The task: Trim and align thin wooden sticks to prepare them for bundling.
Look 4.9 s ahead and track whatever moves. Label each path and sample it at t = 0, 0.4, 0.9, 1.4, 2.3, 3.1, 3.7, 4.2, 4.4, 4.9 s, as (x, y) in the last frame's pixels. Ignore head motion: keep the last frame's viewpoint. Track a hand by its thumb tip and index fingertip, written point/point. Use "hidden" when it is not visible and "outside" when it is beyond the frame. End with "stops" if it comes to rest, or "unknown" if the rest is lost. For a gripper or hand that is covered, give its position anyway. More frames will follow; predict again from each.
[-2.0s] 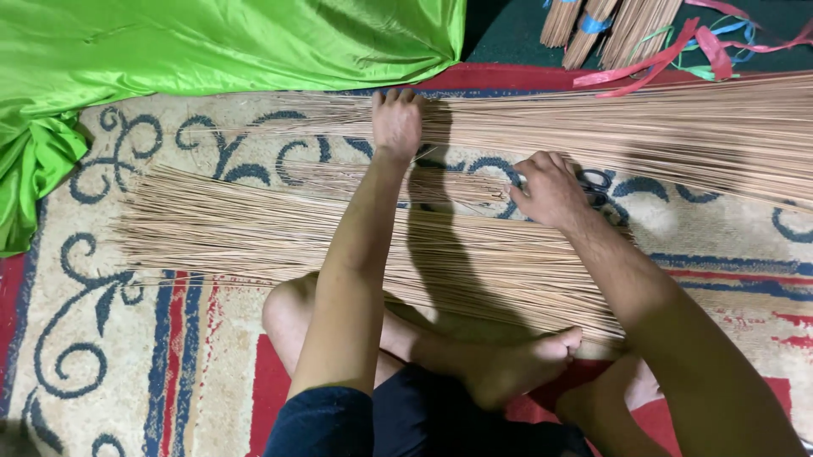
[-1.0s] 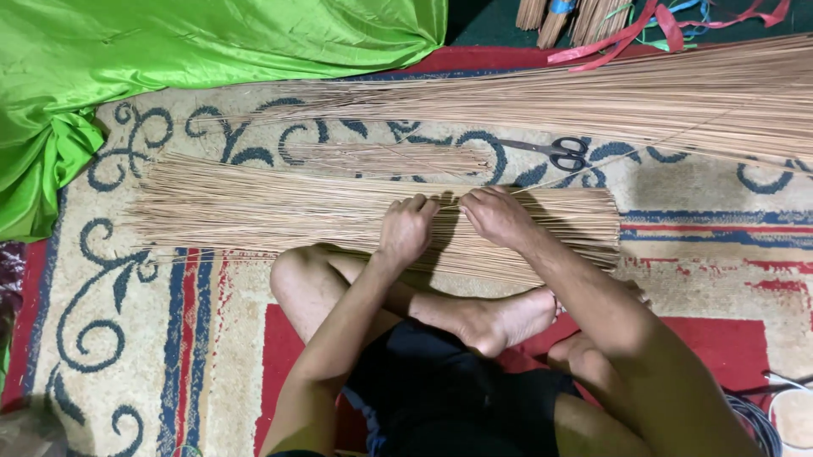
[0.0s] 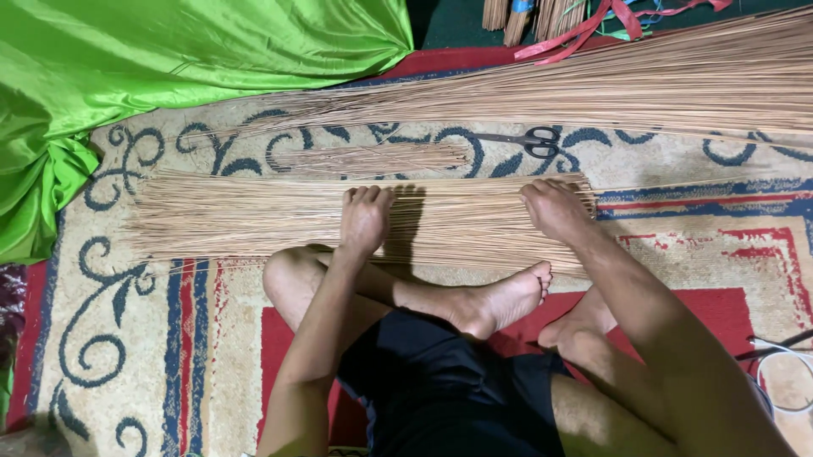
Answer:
few long thin wooden sticks: (489, 185) (462, 190) (415, 189) (395, 197) (388, 197) (382, 195) (374, 197) (372, 198) (372, 197) (398, 200)
left hand: (391, 201)/(391, 200) (448, 205)/(446, 204) (393, 204)/(390, 199) (448, 204)/(451, 206) (459, 203)/(457, 204) (439, 190)/(440, 188) (432, 188)/(430, 191) (430, 190)/(428, 193) (431, 190)/(427, 195) (447, 200)/(445, 205)
right hand: (523, 202)/(523, 197) (483, 208)/(483, 204) (530, 200)/(533, 195) (527, 204)/(525, 197) (598, 197)/(593, 184) (597, 159)/(600, 149) (583, 163)/(593, 150) (582, 166)/(591, 155) (583, 166)/(590, 156) (530, 174)/(525, 150)

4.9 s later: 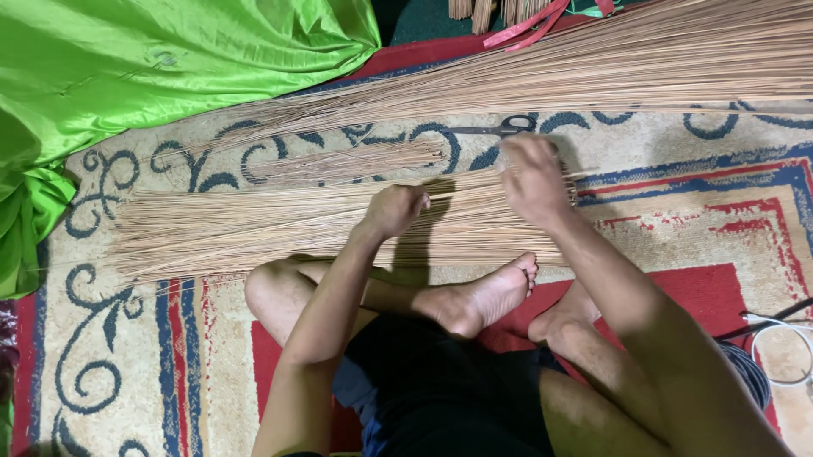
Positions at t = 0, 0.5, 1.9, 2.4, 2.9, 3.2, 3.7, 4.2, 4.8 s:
few long thin wooden sticks: (375, 206) (411, 200) (499, 195) (547, 200) (571, 209) (576, 196) (593, 214) (604, 228) (586, 232)
left hand: (424, 201)/(424, 206) (421, 212)/(420, 213) (400, 215)/(409, 210) (432, 214)/(436, 212) (440, 218)/(446, 216) (411, 212)/(413, 209) (423, 220)/(424, 219) (421, 227)/(425, 228) (423, 194)/(421, 178)
right hand: (503, 169)/(496, 146) (491, 204)/(481, 203) (504, 204)/(498, 202) (474, 213)/(467, 212) (465, 214)/(459, 215) (508, 202)/(504, 203) (475, 219)/(472, 220) (445, 224)/(440, 227) (444, 199)/(442, 210)

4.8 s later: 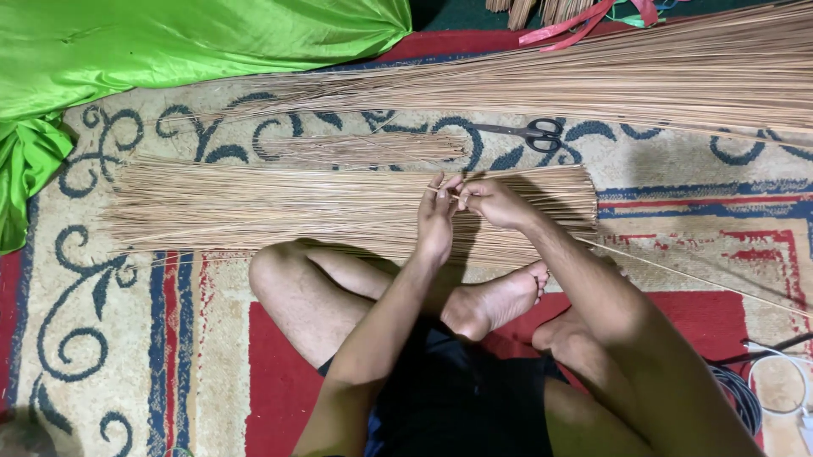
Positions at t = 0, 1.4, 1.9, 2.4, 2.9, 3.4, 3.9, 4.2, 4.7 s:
black-handled scissors: (523, 132) (463, 147) (462, 154) (463, 154) (461, 151) (458, 151) (450, 166) (453, 165) (452, 136)
few long thin wooden sticks: (610, 249) (528, 223) (527, 228) (525, 226) (524, 224) (523, 222) (559, 233) (562, 232) (553, 223)
left hand: (444, 191)/(443, 174) (439, 176)/(448, 162) (448, 179)/(458, 165) (449, 177)/(458, 166) (447, 176)/(457, 165) (446, 176)/(455, 165) (448, 190)/(456, 183) (449, 187)/(456, 183) (442, 177)/(449, 165)
right hand: (466, 199)/(463, 210) (472, 176)/(497, 159) (483, 166)/(508, 152) (481, 167)/(498, 151) (478, 166)/(491, 150) (476, 162)/(490, 149) (470, 171)/(481, 158) (466, 172)/(485, 157) (469, 154)/(487, 137)

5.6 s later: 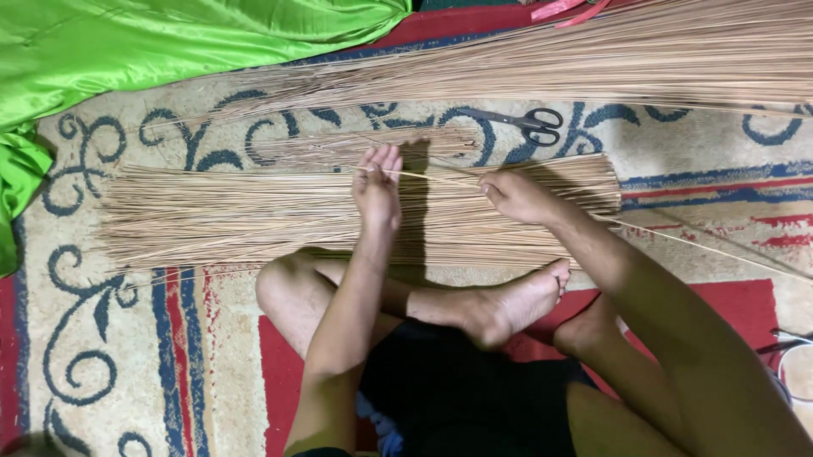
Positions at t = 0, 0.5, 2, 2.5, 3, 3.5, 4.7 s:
few long thin wooden sticks: (584, 215) (596, 228) (450, 211) (381, 218) hidden hidden hidden
left hand: (370, 166)/(372, 150) (442, 215)/(452, 194) (433, 224)/(438, 217) (418, 214)/(425, 207) (423, 210)/(430, 204) (370, 171)/(377, 139) (367, 146)/(371, 136)
right hand: (485, 190)/(484, 199) (478, 206)/(465, 202) (490, 215)/(487, 210) (518, 203)/(515, 200) (521, 199)/(521, 198) (495, 183)/(487, 171) (446, 156)/(452, 148)

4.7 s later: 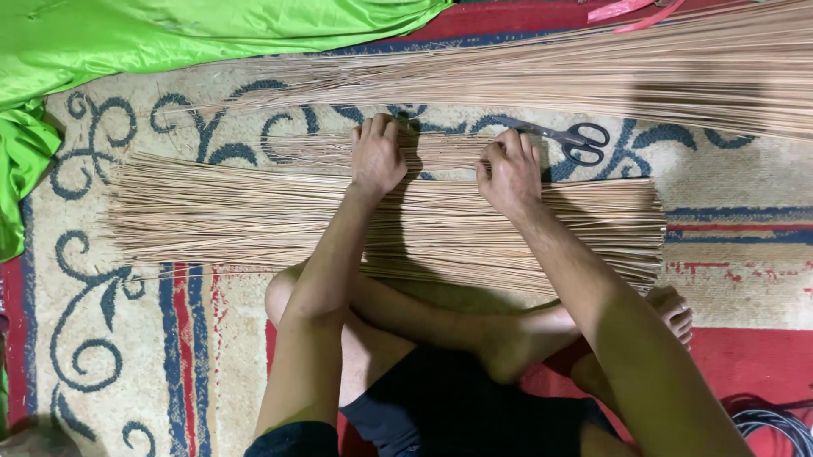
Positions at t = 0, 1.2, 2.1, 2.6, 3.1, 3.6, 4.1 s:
few long thin wooden sticks: hidden hidden (602, 119) (582, 193) (577, 209) (542, 211) (500, 206)
left hand: (394, 149)/(398, 138) (399, 106)/(407, 87) (422, 122)/(427, 112) (401, 206)/(408, 200) (481, 213)/(489, 211) (442, 216)/(443, 214) (419, 209)/(422, 207)
right hand: (480, 168)/(487, 160) (478, 164)/(487, 155) (499, 160)/(503, 146) (529, 202)/(526, 197) (508, 217)/(509, 213) (547, 218)/(545, 210) (566, 220)/(566, 216)

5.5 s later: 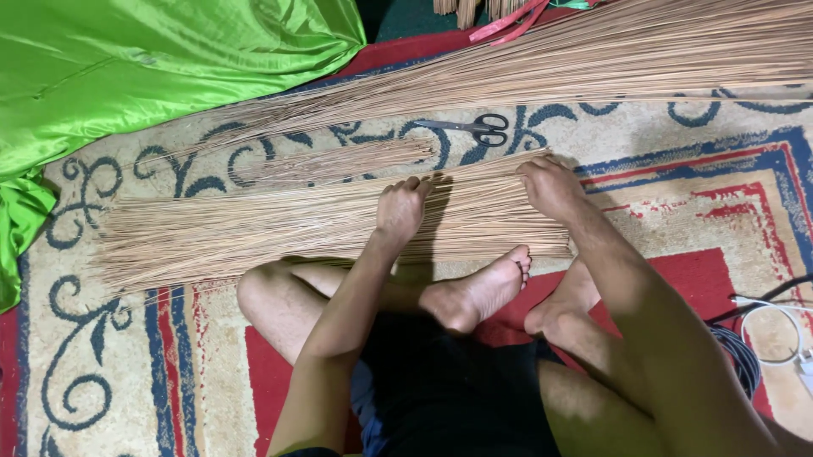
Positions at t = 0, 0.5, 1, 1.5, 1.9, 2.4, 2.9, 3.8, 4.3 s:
few long thin wooden sticks: (362, 201) (370, 200) (367, 202) (366, 199) (348, 199) (342, 195) (340, 197) (363, 201) (424, 195)
left hand: (424, 193)/(429, 193) (444, 195)/(443, 195) (444, 199)/(442, 198) (441, 198)/(442, 197) (427, 190)/(428, 190) (415, 183)/(416, 184) (413, 182)/(415, 182) (430, 201)/(436, 202) (428, 206)/(431, 205)
right hand: (523, 181)/(520, 175) (540, 185)/(540, 178) (538, 187)/(540, 180) (541, 185)/(542, 176) (553, 164)/(554, 154) (543, 138)/(566, 120) (546, 137)/(564, 118) (476, 202)/(462, 197) (460, 204)/(455, 198)

